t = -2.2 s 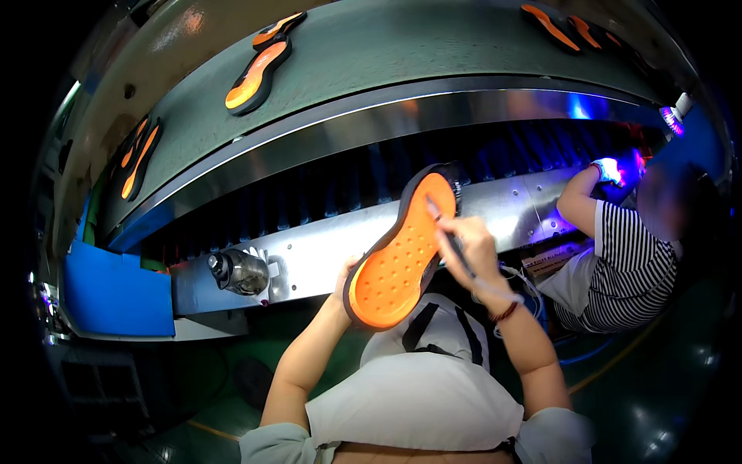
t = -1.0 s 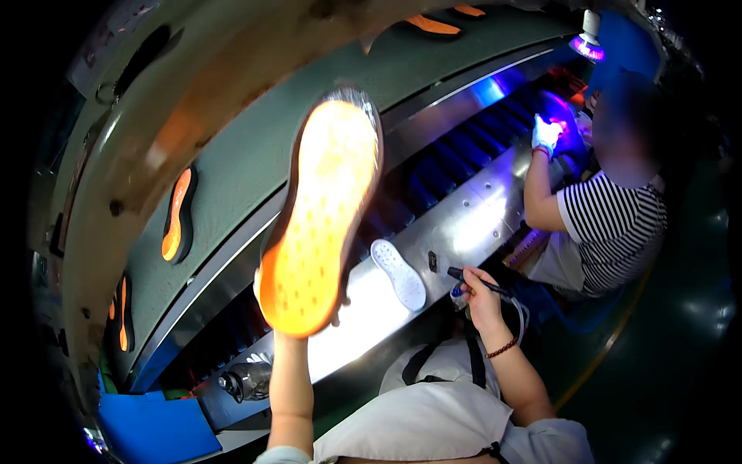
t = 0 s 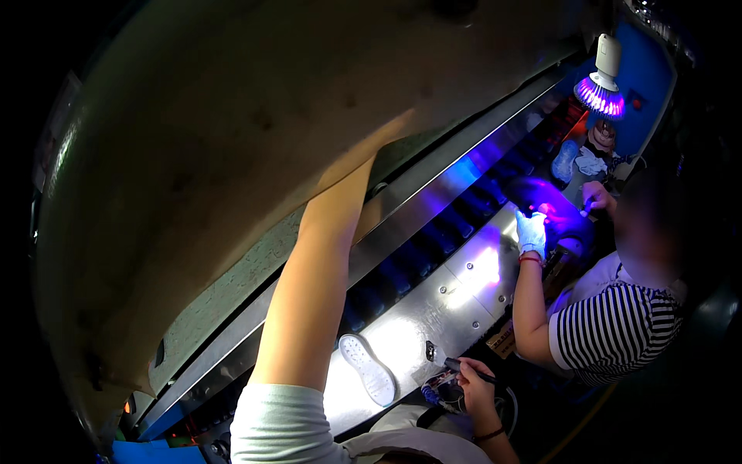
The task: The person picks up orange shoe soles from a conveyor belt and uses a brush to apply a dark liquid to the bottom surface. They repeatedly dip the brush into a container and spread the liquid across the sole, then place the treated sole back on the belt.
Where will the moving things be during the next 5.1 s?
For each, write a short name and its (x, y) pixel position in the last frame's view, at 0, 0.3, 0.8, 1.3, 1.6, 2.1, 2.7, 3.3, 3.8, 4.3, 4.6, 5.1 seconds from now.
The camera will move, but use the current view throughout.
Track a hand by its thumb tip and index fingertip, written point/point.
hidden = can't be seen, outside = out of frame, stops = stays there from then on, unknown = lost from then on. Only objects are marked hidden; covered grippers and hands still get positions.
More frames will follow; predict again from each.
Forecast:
black-handled glue brush: (461, 368) (446, 370) (401, 388) (393, 400) (378, 400) (345, 404) (266, 394) (314, 462) (279, 462) (282, 441) (292, 440) (322, 443)
orange and black shoe sole: (364, 127) (366, 138) (255, 221) (169, 403) (194, 371) (232, 439) (261, 432) (244, 426) (245, 440) (211, 430) (194, 426) (206, 415)
left hand: (412, 110)/(399, 93) (368, 172)/(354, 165) (273, 269)/(258, 265) (194, 432)/(185, 396) (218, 401)/(221, 382) (237, 450)/(255, 421) (237, 411)/(259, 384) (228, 410)/(246, 385) (222, 416)/(247, 386) (191, 420)/(210, 376) (175, 423)/(184, 374) (173, 407)/(191, 361)
right hand: (462, 364)/(460, 360) (448, 367)/(444, 363) (398, 386)/(395, 383) (391, 398)/(390, 392) (375, 403)/(378, 392) (345, 407)/(342, 396) (265, 397)/(260, 389) (306, 457)/(297, 455) (274, 463)/(264, 457) (284, 449)/(274, 443) (298, 450)/(287, 444) (330, 454)/(315, 447)

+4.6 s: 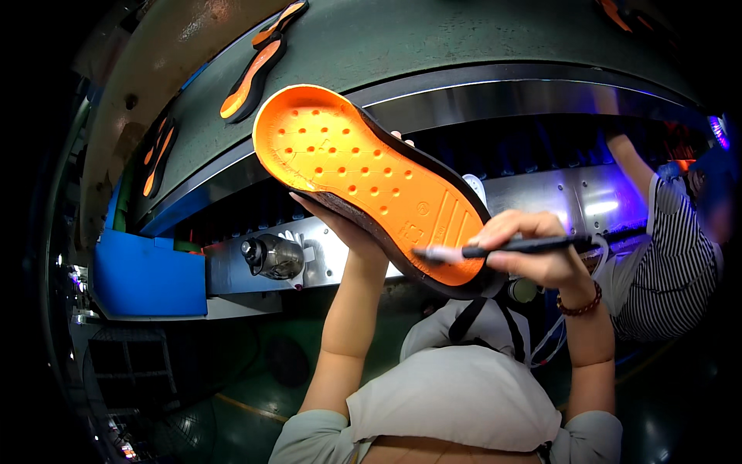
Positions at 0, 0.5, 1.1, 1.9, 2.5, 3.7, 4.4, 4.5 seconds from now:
black-handled glue brush: (496, 248) (525, 262) (478, 281) (490, 271) (503, 271) (510, 222) (479, 268) (492, 284)
orange and black shoe sole: (373, 188) (384, 182) (423, 139) (435, 125) (487, 194) (435, 208) (438, 209) (436, 214)
left hand: (291, 196)/(357, 128) (298, 173)/(366, 120) (370, 209)/(408, 175) (368, 177)/(399, 161) (422, 181)/(458, 183) (387, 191)/(435, 181) (389, 191)/(440, 178) (381, 196)/(434, 182)
right hand: (493, 265)/(487, 251) (523, 280)/(514, 266) (478, 286)/(477, 271) (487, 284)/(479, 270) (503, 289)/(491, 278) (509, 234)/(503, 220) (471, 263)/(467, 254) (485, 280)/(478, 272)

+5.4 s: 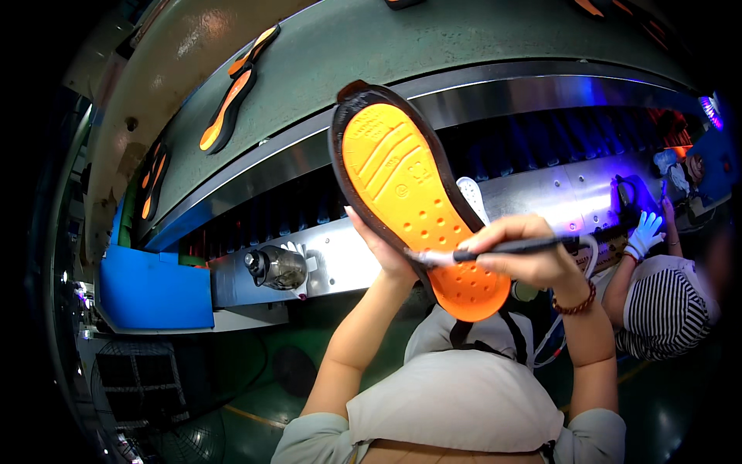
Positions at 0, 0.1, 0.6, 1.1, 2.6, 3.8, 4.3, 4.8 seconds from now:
black-handled glue brush: (485, 252) (490, 282) (506, 270) (487, 274) (532, 255) (497, 255) (482, 269) (550, 261)
orange and black shoe sole: (415, 203) (403, 202) (382, 192) (420, 176) (450, 258) (429, 241) (440, 251) (435, 27)
left hand: (345, 210)/(393, 169) (334, 207)/(387, 161) (305, 202)/(357, 144) (366, 230)/(409, 196) (379, 270)/(404, 263) (372, 261)/(403, 245) (401, 261)/(432, 249) (399, 44)/(427, 41)
right hand: (483, 259)/(477, 248) (483, 285)/(478, 274) (500, 289)/(494, 275) (491, 288)/(485, 270) (532, 282)/(522, 273) (497, 266)/(487, 252) (477, 262)/(473, 256) (563, 259)/(555, 253)

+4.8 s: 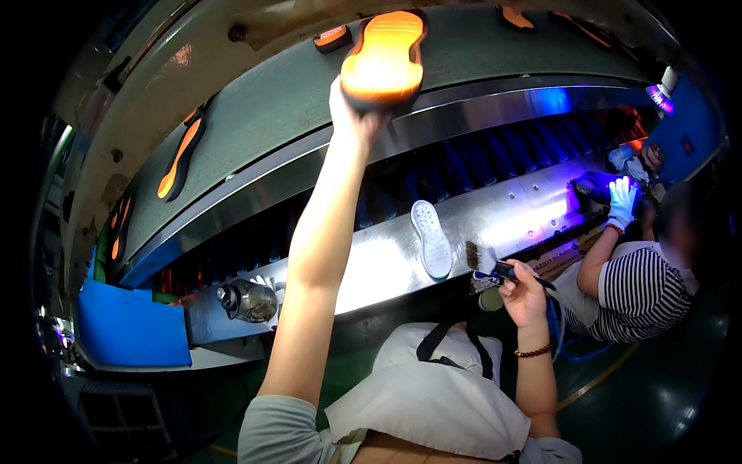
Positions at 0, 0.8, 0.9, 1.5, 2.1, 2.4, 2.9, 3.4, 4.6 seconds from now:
black-handled glue brush: (508, 270) (496, 273) (494, 266) (537, 251) (536, 248) (526, 245) (504, 268) (474, 296) (475, 252)
orange and black shoe sole: (517, 17) (517, 17) (517, 17) (528, 25) (545, 37) (527, 93) (451, 271) (342, 310) (434, 312)
left hand: (351, 80)/(378, 74) (473, 95)/(470, 75) (482, 90)/(477, 70) (539, 40)/(531, 18) (533, 69)/(521, 62) (483, 144)/(454, 121) (416, 314)/(439, 275) (322, 291)/(359, 280) (366, 277)/(441, 253)
right hand: (521, 267)/(513, 262) (500, 271)/(495, 265) (500, 267)/(495, 261) (535, 256)/(534, 248) (537, 251)/(533, 242) (527, 244)/(523, 235) (506, 256)/(500, 248) (481, 297)/(476, 285) (462, 257)/(454, 248)

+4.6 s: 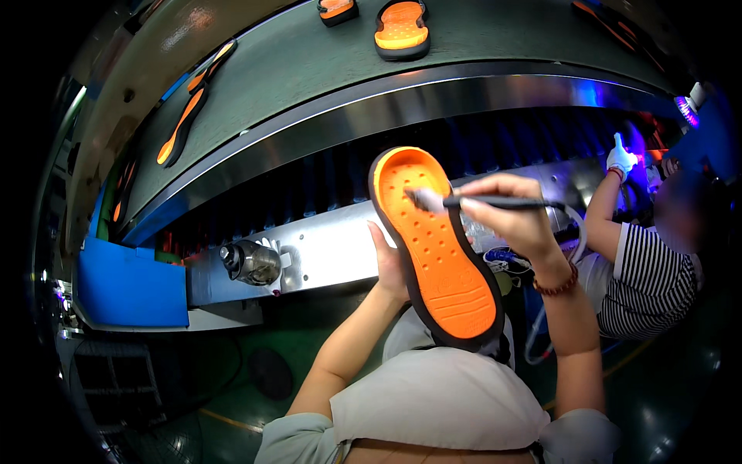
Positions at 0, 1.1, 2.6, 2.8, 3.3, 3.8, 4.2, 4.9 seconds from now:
black-handled glue brush: (478, 202) (471, 265) (471, 259) (459, 282) (458, 301) (470, 260) (497, 275) (518, 272)
orange and black shoe sole: (436, 247) (384, 187) (383, 149) (384, 142) (390, 145) (431, 198) (437, 255) (397, 241)
left hand: (373, 221)/(446, 207) (304, 188)/(366, 150) (339, 211)/(388, 179) (337, 204)/(382, 177) (333, 196)/(368, 172) (383, 195)/(424, 186) (415, 220)/(436, 223) (334, 219)/(376, 214)
right hand: (466, 205)/(459, 197) (468, 275)/(459, 264) (464, 274)/(463, 255) (461, 290)/(457, 273) (455, 320)/(444, 303) (465, 280)/(453, 265) (493, 293)/(475, 288) (516, 295)/(503, 282)

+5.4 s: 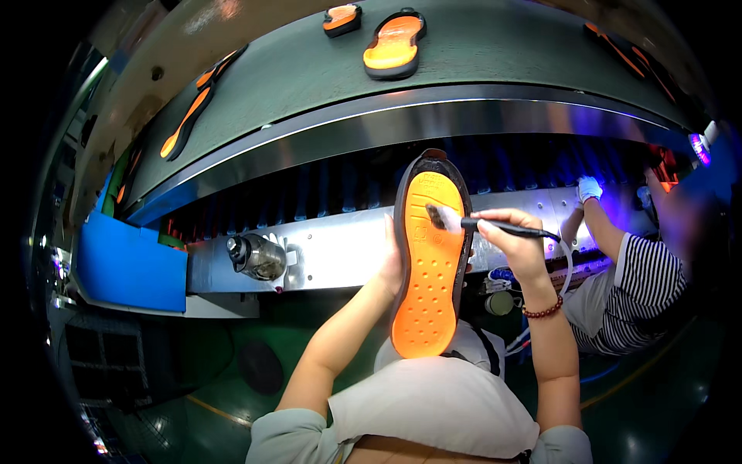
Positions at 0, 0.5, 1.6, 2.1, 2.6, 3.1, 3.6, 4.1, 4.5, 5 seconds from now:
black-handled glue brush: (487, 225) (456, 317) (493, 283) (493, 296) (496, 270) (501, 301) (499, 304) (518, 281) (528, 285) (539, 274)
orange and black shoe sole: (430, 255) (412, 245) (392, 194) (382, 192) (382, 191) (461, 186) (470, 262) (450, 270) (443, 272) (426, 272)
left hand: (384, 213)/(453, 220) (364, 206)/(420, 202) (319, 184)/(394, 132) (303, 189)/(371, 127) (304, 179)/(383, 131) (397, 231)/(434, 212) (458, 252)/(466, 257) (430, 252)/(438, 254) (396, 260)/(408, 262) (367, 263)/(387, 267)
right hand: (482, 227)/(479, 216) (449, 318)/(447, 311) (484, 291)/(483, 277) (485, 309)/(481, 293) (493, 285)/(490, 268) (496, 320)/(487, 303) (497, 316)/(485, 312) (519, 296)/(506, 287) (526, 299)/(517, 292) (540, 290)/(529, 280)

